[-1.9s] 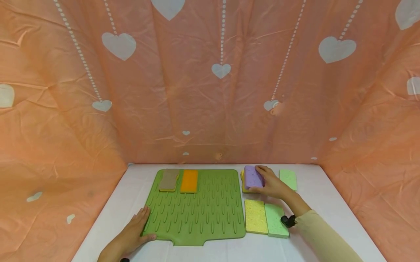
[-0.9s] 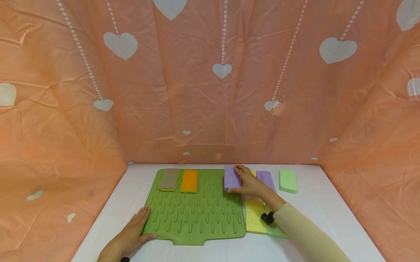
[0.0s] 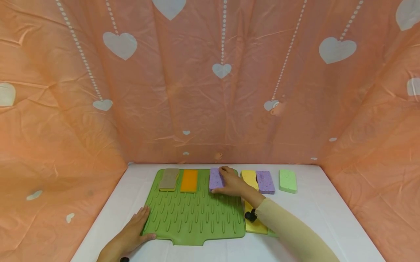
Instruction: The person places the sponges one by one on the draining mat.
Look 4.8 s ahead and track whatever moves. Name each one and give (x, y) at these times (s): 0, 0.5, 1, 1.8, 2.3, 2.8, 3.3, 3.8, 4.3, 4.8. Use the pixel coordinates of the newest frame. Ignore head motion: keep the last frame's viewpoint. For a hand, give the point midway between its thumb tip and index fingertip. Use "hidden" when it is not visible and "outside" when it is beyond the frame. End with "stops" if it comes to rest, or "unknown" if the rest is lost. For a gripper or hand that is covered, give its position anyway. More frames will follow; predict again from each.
purple sponge: (217, 179) (211, 181) (208, 181) stops
right hand: (213, 180) (206, 182) (203, 181) (203, 181) (207, 180) (217, 176) (229, 173) (241, 173) (253, 173) (264, 174)

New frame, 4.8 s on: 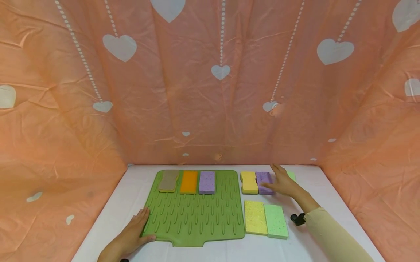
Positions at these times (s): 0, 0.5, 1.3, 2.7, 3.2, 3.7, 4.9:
light green sponge: (291, 177) (291, 177) (291, 177) (287, 180) (287, 179) (287, 177) (270, 176)
right hand: (264, 175) (274, 175) (282, 178) (284, 183) (285, 181) (285, 179) (267, 177)

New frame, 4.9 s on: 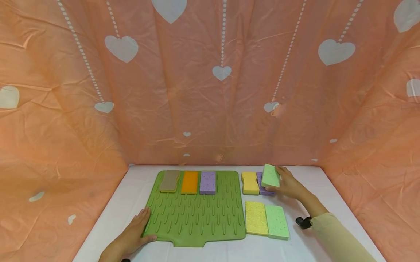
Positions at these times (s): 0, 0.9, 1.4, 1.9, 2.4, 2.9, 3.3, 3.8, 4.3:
light green sponge: (271, 176) (255, 178) (247, 179) (239, 179) (234, 179) (230, 180) stops
right hand: (268, 178) (253, 179) (244, 180) (236, 180) (231, 179) unknown

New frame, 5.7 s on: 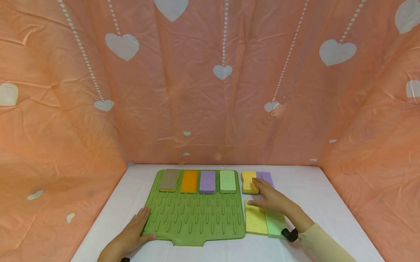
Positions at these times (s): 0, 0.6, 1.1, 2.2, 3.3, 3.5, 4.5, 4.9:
light green speckled sponge: (276, 222) (276, 222) (276, 222) (276, 222) (279, 218) (280, 214) (250, 203) (236, 203)
right hand: (248, 190) (259, 200) (266, 210) (273, 221) (277, 220) (278, 214) (249, 204) (236, 203)

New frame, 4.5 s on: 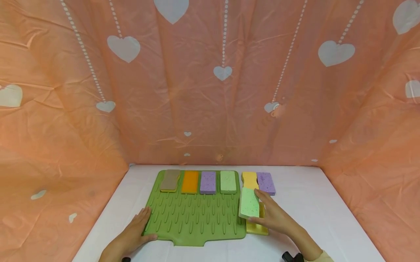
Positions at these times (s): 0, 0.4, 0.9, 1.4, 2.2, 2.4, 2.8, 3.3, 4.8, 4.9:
light green speckled sponge: (249, 203) (236, 203) (222, 203) (209, 203) (191, 206) (185, 205) (175, 207) (169, 208) (163, 212) (163, 212)
right hand: (250, 205) (236, 203) (222, 204) (208, 203) (190, 205) (184, 206) (175, 206) (168, 208) (162, 210) (162, 210)

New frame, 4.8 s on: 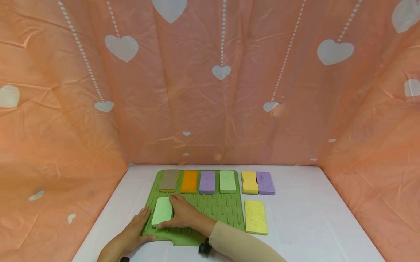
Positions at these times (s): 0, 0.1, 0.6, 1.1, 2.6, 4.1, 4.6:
right hand: (161, 210) (161, 210) (167, 206) (181, 202) (221, 198) (252, 210) (255, 215)

